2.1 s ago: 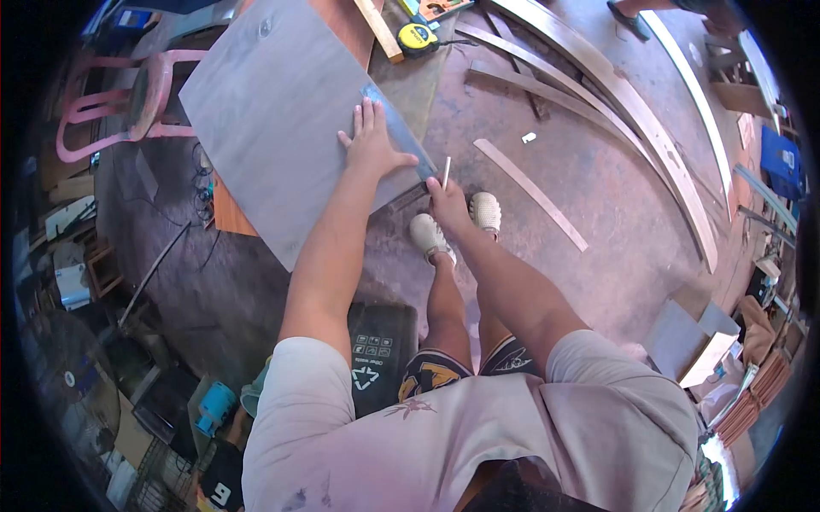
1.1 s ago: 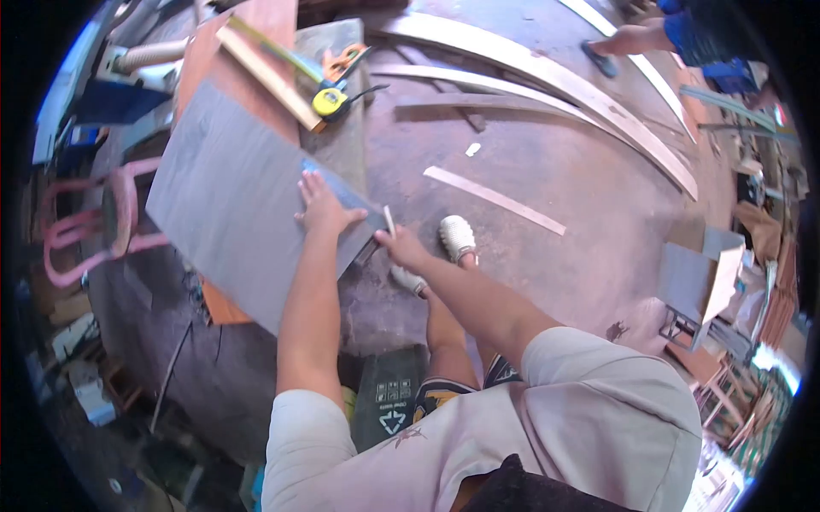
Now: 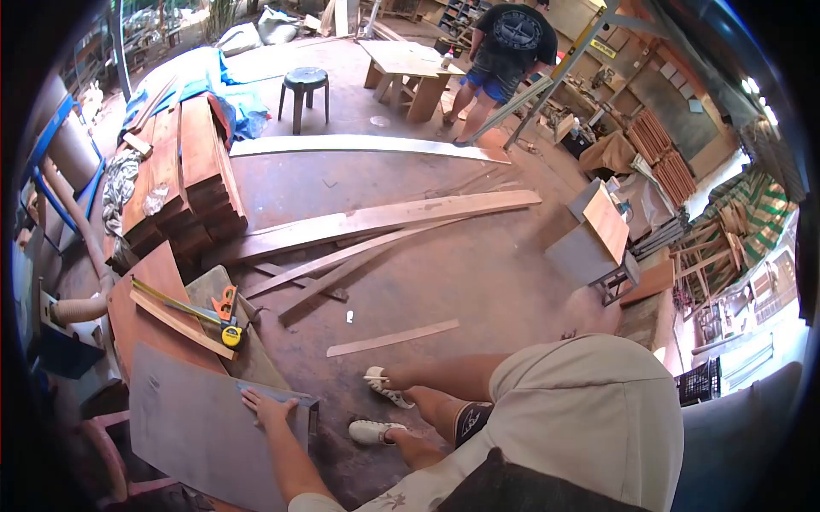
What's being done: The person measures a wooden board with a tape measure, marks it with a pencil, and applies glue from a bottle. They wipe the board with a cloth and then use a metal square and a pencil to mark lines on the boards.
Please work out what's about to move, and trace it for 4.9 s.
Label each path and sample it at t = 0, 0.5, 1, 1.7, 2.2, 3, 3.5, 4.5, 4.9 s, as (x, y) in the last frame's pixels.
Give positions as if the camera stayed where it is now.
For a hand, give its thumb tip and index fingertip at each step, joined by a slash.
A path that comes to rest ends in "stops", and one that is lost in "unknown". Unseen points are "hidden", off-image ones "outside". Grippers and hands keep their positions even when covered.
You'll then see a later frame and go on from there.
pencil: (374, 378) (325, 395) (320, 398) (320, 398) (317, 398) (304, 361) (262, 369) (262, 379) (263, 381)
right hand: (381, 389)/(385, 383) (331, 413)/(336, 407) (316, 408)/(319, 415) (313, 408)/(315, 412) (312, 408)/(315, 412) (287, 359)/(292, 370) (253, 374)/(248, 371) (252, 384)/(246, 380) (255, 386)/(248, 382)

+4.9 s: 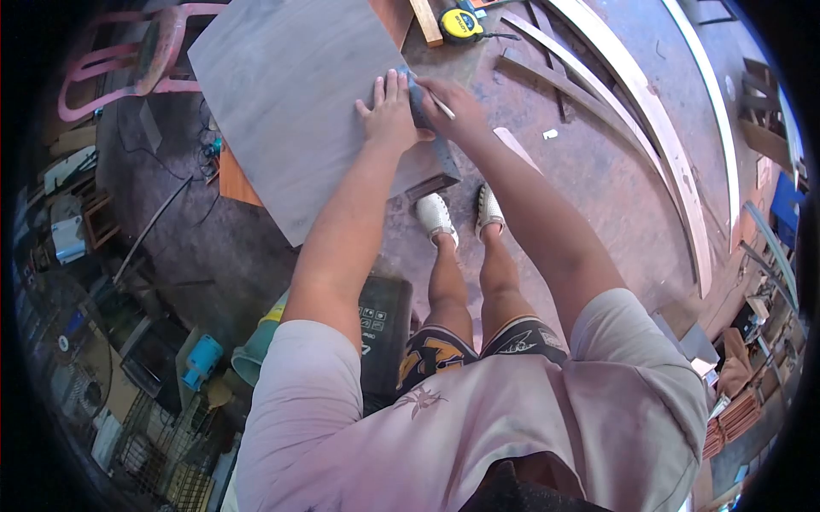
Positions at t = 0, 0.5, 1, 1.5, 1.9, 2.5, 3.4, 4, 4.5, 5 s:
gray-brown wooden board with a knot: (307, 100) (307, 100) (307, 100) (307, 100) (307, 100) (307, 100) (307, 100) (308, 91) (284, 108) (269, 144)
metal try square: hidden hidden (430, 125) (430, 125) (430, 124) (431, 125) (407, 110) outside stops
pencil: (439, 105) (434, 98) (462, 149) (447, 118) (468, 157) (500, 227) (478, 165) (455, 69) (444, 132) (389, 173)
right hand: (424, 98)/(421, 85) (421, 89)/(418, 76) (447, 137)/(441, 124) (431, 110)/(428, 96) (449, 139)/(445, 125) (490, 225)/(485, 216) (461, 169)/(457, 181) (439, 71)/(455, 86) (419, 139)/(438, 135) (365, 191)/(393, 192)

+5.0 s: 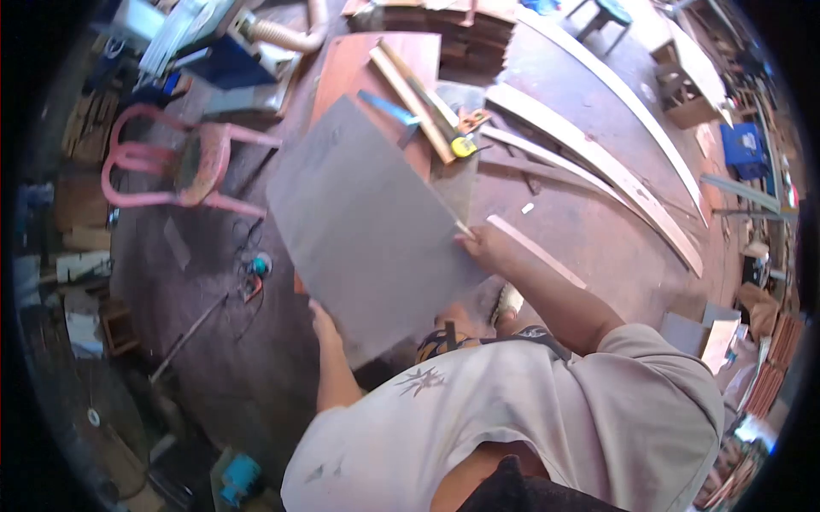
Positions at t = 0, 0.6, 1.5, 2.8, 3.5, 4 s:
gray-brown wooden board with a knot: (372, 233) (563, 237) (713, 236) (734, 164) (722, 105) (706, 92)
pencil: (464, 230) (637, 302) (718, 310) (748, 216) (738, 138) hidden
left hand: (310, 302)/(325, 310) (466, 327)/(451, 321) (692, 193)/(671, 201) (730, 139)/(721, 147) (719, 90)/(712, 97) (707, 86)/(702, 91)
right hand: (457, 239)/(465, 243) (633, 305)/(627, 303) (718, 303)/(710, 311) (746, 212)/(743, 218) (738, 136)/(735, 139) (729, 124)/(727, 127)

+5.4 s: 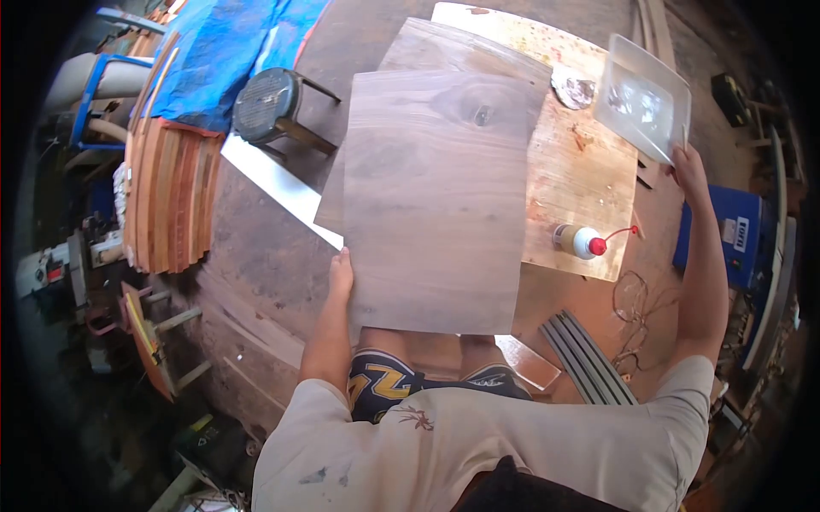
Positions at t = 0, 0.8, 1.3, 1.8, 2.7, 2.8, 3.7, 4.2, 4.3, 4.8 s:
pencil: (685, 138) (298, 86) (271, 108) (444, 143) (593, 74) (565, 32) hidden hidden hidden hidden
clear plastic container: (642, 99) (280, 87) (252, 110) stops
glue bottle with red cap: (578, 241) (578, 241) (578, 241) (578, 241) (574, 81) (554, 45) (511, 16) stops
stained white cloth: (573, 88) (573, 88) (573, 88) (573, 88) (573, 88) (573, 88) (547, 151) (556, 137) (557, 168) (551, 151)
left hand: (343, 248)/(346, 256) (300, 284)/(307, 291) (314, 297)/(323, 303) (331, 268)/(343, 276) (429, 203)/(414, 175) (466, 168)/(454, 140) (479, 147)/(465, 121) stops
right hand: (675, 145)/(669, 161) (296, 94)/(301, 101) (267, 121)/(271, 125) (435, 152)/(447, 145) (584, 81)/(594, 73) (561, 43)/(572, 33) (548, 143)/(554, 131) (563, 127)/(571, 119) (560, 162)/(566, 148) (557, 140)/(562, 126)

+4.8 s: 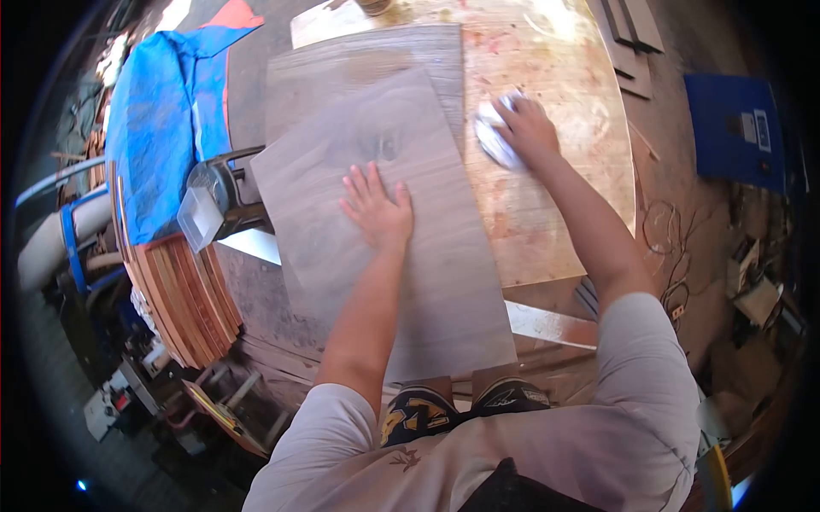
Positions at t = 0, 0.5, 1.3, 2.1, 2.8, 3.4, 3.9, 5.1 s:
gray-brown wooden board with a knot: (391, 218) (391, 218) (358, 248) (394, 233) (579, 192) (565, 147) (555, 138) (555, 138)
pencil: hidden (481, 63) (178, 203) (521, 310) (680, 284) (662, 232) (672, 255) (628, 300)
stained white cloth: (502, 131) (496, 88) (201, 205) (201, 222) (201, 222) hidden hidden hidden
left hand: (399, 185)/(369, 165) (396, 186)/(365, 165) (305, 322)/(295, 313) (329, 336)/(339, 330) (508, 259)/(511, 256) (483, 271)/(462, 245) (464, 230)/(443, 200) (459, 210)/(437, 174)
right hand: (500, 122)/(499, 99) (488, 75)/(485, 59) (176, 214)/(183, 211) (509, 308)/(512, 315) (675, 278)/(672, 280) (656, 225)/(651, 234) (672, 250)/(668, 245) (633, 295)/(615, 296)

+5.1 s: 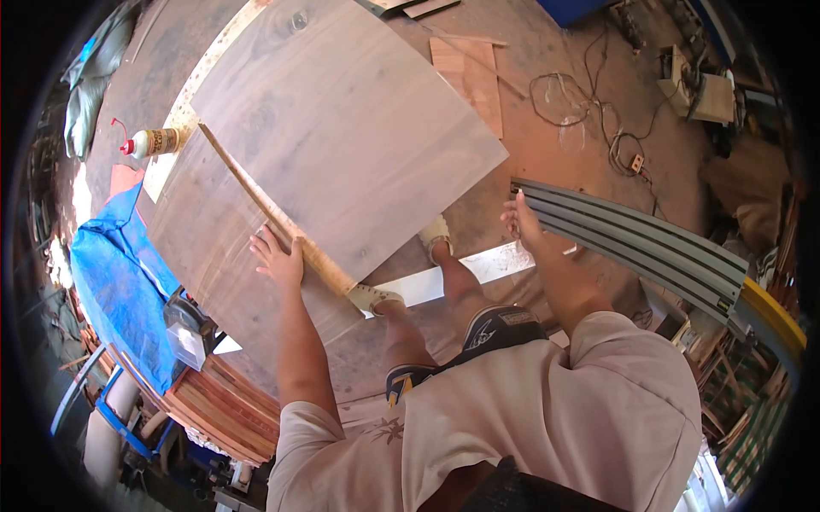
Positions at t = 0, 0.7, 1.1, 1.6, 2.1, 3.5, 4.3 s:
pencil: (520, 198) (515, 224) (528, 278) (546, 227) (472, 63) outside (361, 377)
left hand: (295, 239)/(263, 228) (444, 209)/(444, 171) (480, 175)/(483, 138) (418, 228)/(405, 184) (347, 111)/(309, 95) (297, 76)/(270, 75) (499, 397)/(500, 397)
right hand: (520, 192)/(506, 203) (507, 224)/(501, 230) (523, 273)/(516, 281) (537, 225)/(531, 228) (469, 69)/(462, 67) (352, 3)/(358, 1) (363, 388)/(371, 376)

